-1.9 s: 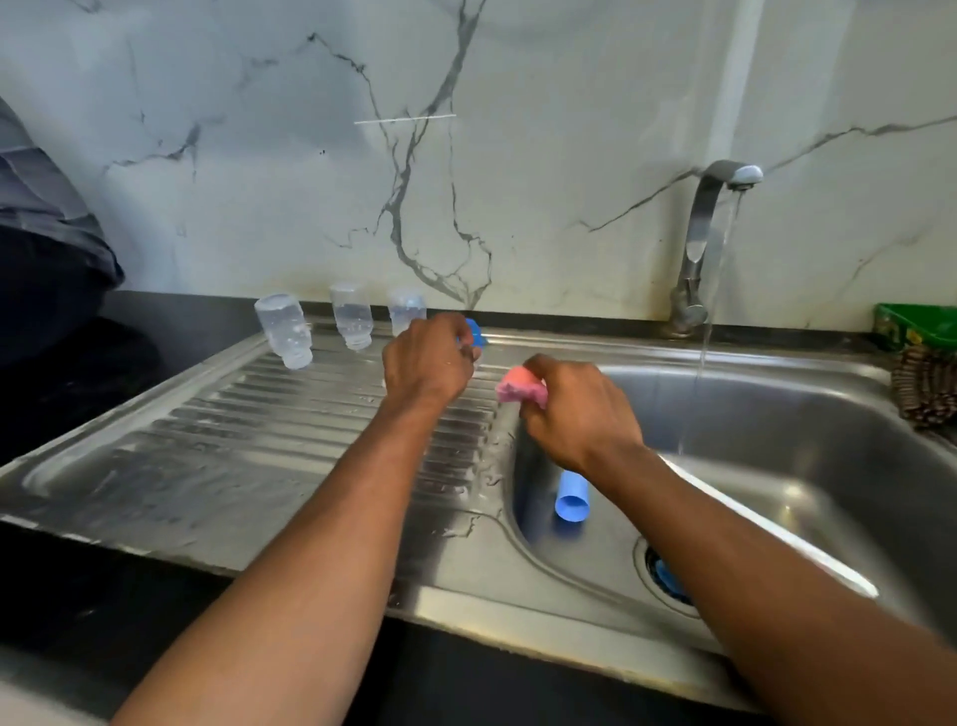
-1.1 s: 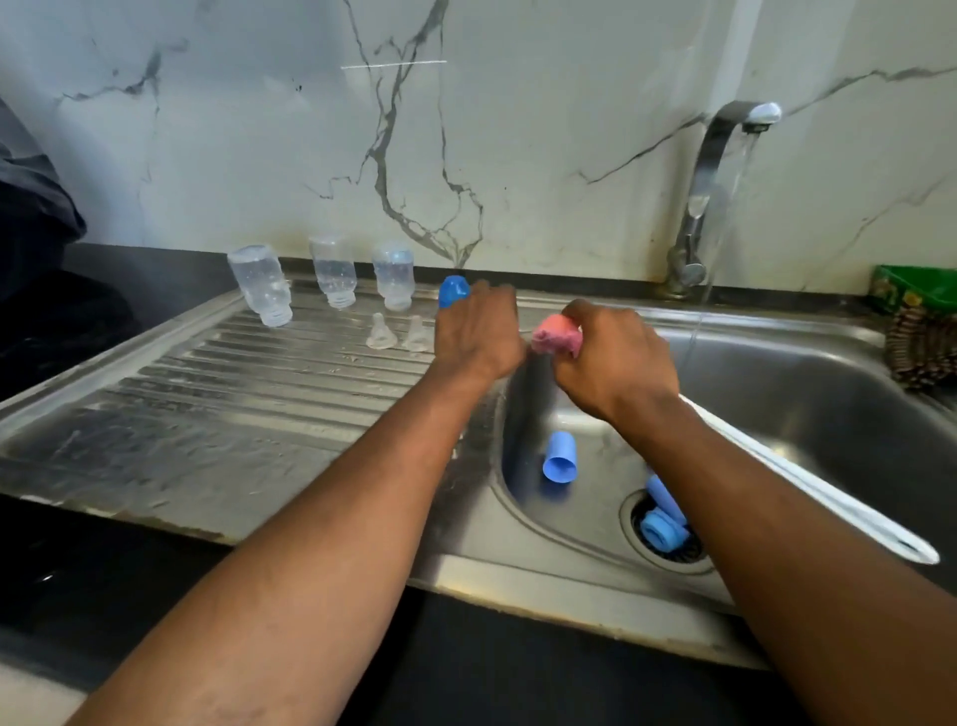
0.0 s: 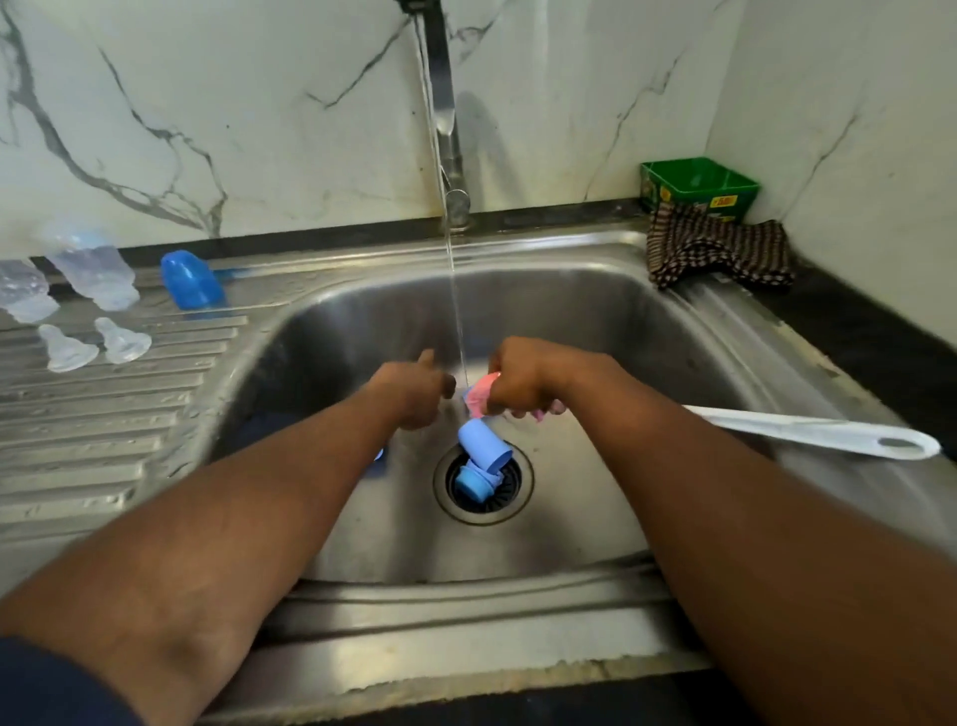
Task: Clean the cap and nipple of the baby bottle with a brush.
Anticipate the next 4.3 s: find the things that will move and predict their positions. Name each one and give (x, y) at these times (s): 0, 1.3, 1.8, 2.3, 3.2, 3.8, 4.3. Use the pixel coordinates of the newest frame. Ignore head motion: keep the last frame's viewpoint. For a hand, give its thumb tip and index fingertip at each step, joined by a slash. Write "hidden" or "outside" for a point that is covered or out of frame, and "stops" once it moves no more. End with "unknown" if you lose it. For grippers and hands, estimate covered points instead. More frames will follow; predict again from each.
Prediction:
bottle brush with pink sponge head and white handle: (483, 395) (490, 285) (494, 263) (479, 257) (444, 266) (478, 277) (503, 266)
clear silicone bottle nipple: hidden (458, 289) (456, 281) (457, 264) (376, 272) (453, 276) (451, 278)
left hand: (439, 405)/(451, 384) (454, 258)/(459, 277) (451, 299)/(470, 288) (443, 263)/(473, 276) (361, 268)/(357, 270) (450, 284)/(445, 278) (449, 268)/(447, 262)
right hand: (486, 406)/(504, 404) (493, 294)/(489, 264) (499, 272)/(504, 233) (479, 266)/(479, 213) (431, 275)/(438, 243) (454, 276)/(454, 270) (453, 263)/(492, 270)

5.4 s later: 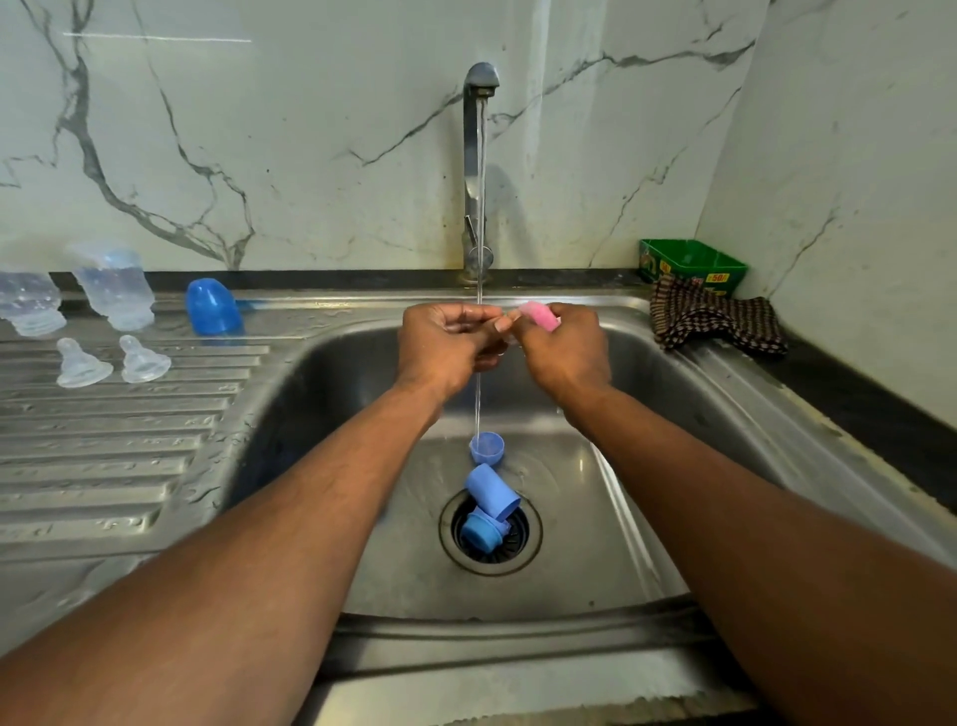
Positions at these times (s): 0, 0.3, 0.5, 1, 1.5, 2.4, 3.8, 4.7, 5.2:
bottle brush with pink sponge head and white handle: (538, 316) (535, 316) (544, 315) (502, 315) (533, 320) (508, 329) stops
left hand: (512, 322)/(505, 318) (510, 317)/(513, 316) (507, 315)/(509, 313) (490, 338)/(492, 330) (486, 311)/(507, 300) (489, 219)/(473, 235) (486, 214)/(478, 233) (486, 218)/(479, 232) (485, 229)/(485, 236)
right hand: (514, 311)/(518, 323) (495, 307)/(506, 335) (498, 293)/(518, 330) (474, 317)/(504, 284) (517, 315)/(523, 310) (502, 324)/(507, 306) stops

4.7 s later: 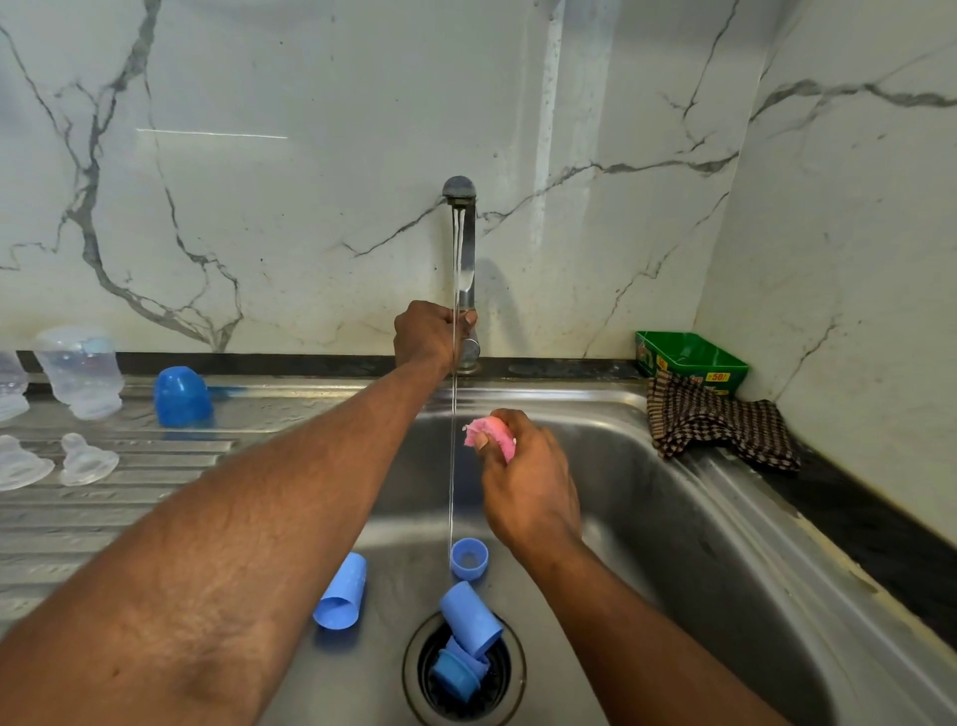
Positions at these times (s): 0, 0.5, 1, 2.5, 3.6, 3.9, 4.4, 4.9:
bottle brush with pink sponge head and white handle: (492, 436) (492, 434) (491, 436) (495, 397) (492, 412) (505, 414) (495, 407) (482, 424)
clear silicone bottle nipple: hidden hidden hidden (453, 405) (461, 416) (465, 426) (454, 408) (449, 424)
left hand: (472, 310)/(466, 324) (471, 321)/(471, 329) (473, 309)/(464, 326) (455, 401)/(453, 386) (459, 407)/(460, 396) (469, 424)/(484, 416) (466, 418)/(462, 370) (461, 423)/(460, 419)
right hand: (484, 427)/(491, 408) (487, 426)/(493, 403) (487, 429)/(491, 408) (467, 391)/(488, 378) (466, 383)/(475, 418) (466, 398)/(483, 415) (459, 381)/(477, 407) (466, 423)/(457, 425)

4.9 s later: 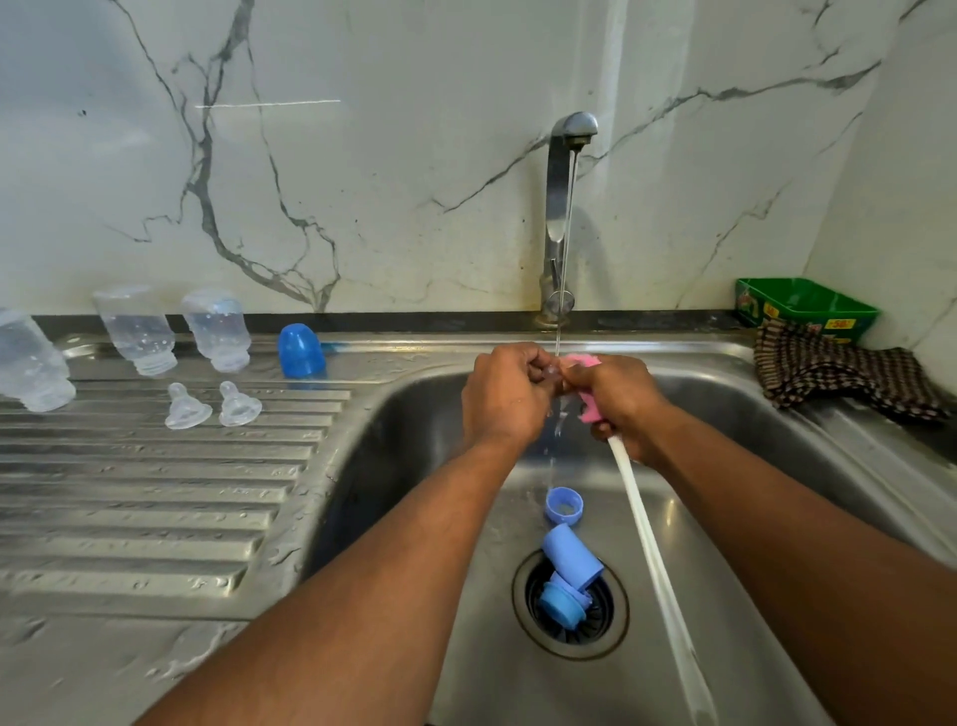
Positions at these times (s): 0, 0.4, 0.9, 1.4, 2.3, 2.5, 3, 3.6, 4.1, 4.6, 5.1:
bottle brush with pink sponge head and white handle: (583, 374) (596, 358) (581, 361) (400, 457) (583, 511) (607, 510) (608, 514) (597, 390) (589, 344) (574, 341) (559, 335)
clear silicone bottle nipple: (550, 374) (557, 366) (540, 375) (316, 384) (299, 393) stops
wide sky-blue bottle collar ring: (561, 605) (561, 605) (561, 605) (561, 605) (561, 605) (561, 605) (547, 600) (557, 386) (565, 362) (549, 360) (553, 357)
periwinkle cylindrical bottle cap: (571, 557) (571, 557) (571, 557) (571, 557) (571, 557) (571, 557) (590, 561) (581, 551) stops
left hand: (563, 373)/(561, 369) (550, 355)/(552, 356) (534, 364)/(535, 364) (299, 364)/(318, 343) (515, 547)/(507, 492) (591, 580)/(545, 564) (576, 626)/(549, 529) (547, 373)/(554, 385) (554, 344)/(580, 355) (545, 329)/(563, 331) (576, 374)/(555, 331)
right hand: (566, 374)/(557, 375) (557, 342)/(572, 364) (538, 348)/(564, 371) (413, 474)/(370, 428) (606, 530)/(558, 446) (625, 548)/(618, 498) (626, 539)/(620, 513) (606, 409)/(590, 368) (590, 359)/(575, 337) (570, 337)/(560, 315) (570, 348)/(555, 321)

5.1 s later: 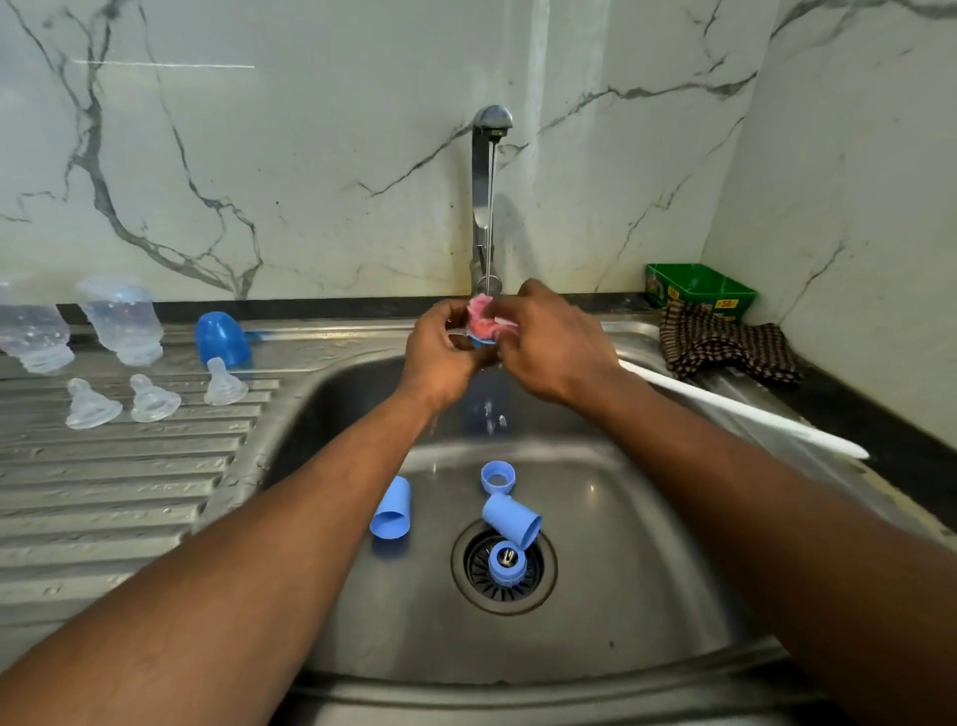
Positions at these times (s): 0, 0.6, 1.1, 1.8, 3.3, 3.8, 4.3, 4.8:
bottle brush with pink sponge head and white handle: (486, 317) (516, 349) (521, 320) (510, 310) (514, 398) (314, 487) (514, 466) (534, 473)
wide sky-blue bottle collar ring: (481, 338) (486, 336) (499, 333) (483, 333) (474, 344) (127, 463) (102, 475) (102, 475)
left hand: (504, 354)/(483, 314) (492, 356)/(490, 296) (491, 356)/(498, 308) (483, 332)/(481, 322) (513, 343)/(487, 357) (119, 483)/(119, 417) (422, 496)/(400, 473) (538, 566)/(515, 544)
right hand: (496, 329)/(483, 304) (497, 344)/(507, 342) (513, 318)/(512, 311) (511, 321)/(507, 295) (506, 407)/(495, 379) (317, 504)/(304, 466) (530, 489)/(501, 457) (541, 488)/(531, 466)

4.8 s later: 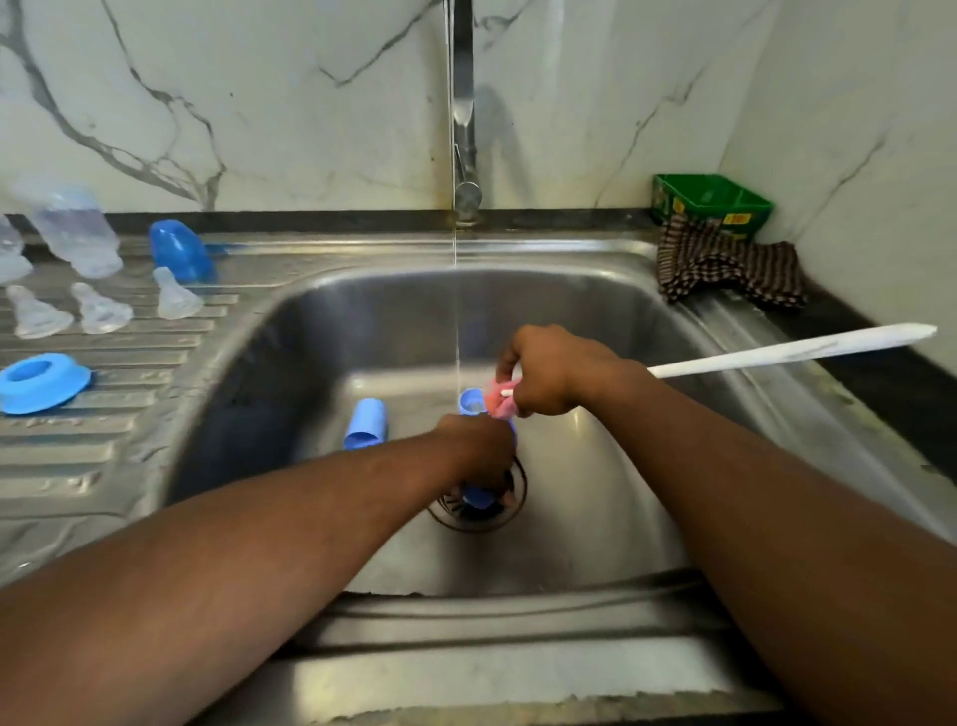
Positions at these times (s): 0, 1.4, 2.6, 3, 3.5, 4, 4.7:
bottle brush with pink sponge head and white handle: (502, 398) (455, 269) (470, 264) (463, 199) (440, 243) (372, 299) (487, 372)
small periwinkle bottle collar ring: (478, 495) (444, 253) (460, 237) (444, 245) (370, 247) (296, 250) (224, 264)
left hand: (507, 489)/(487, 468) (438, 249)/(465, 258) (451, 230)/(474, 243) (465, 267)/(436, 224) (463, 277)/(445, 230) (311, 244)/(264, 224) (403, 373)/(398, 348)
right hand: (508, 413)/(500, 391) (441, 282)/(455, 269) (456, 274)/(471, 262) (469, 229)/(450, 198) (439, 239)/(426, 217) (362, 306)/(359, 274) (490, 377)/(480, 354)

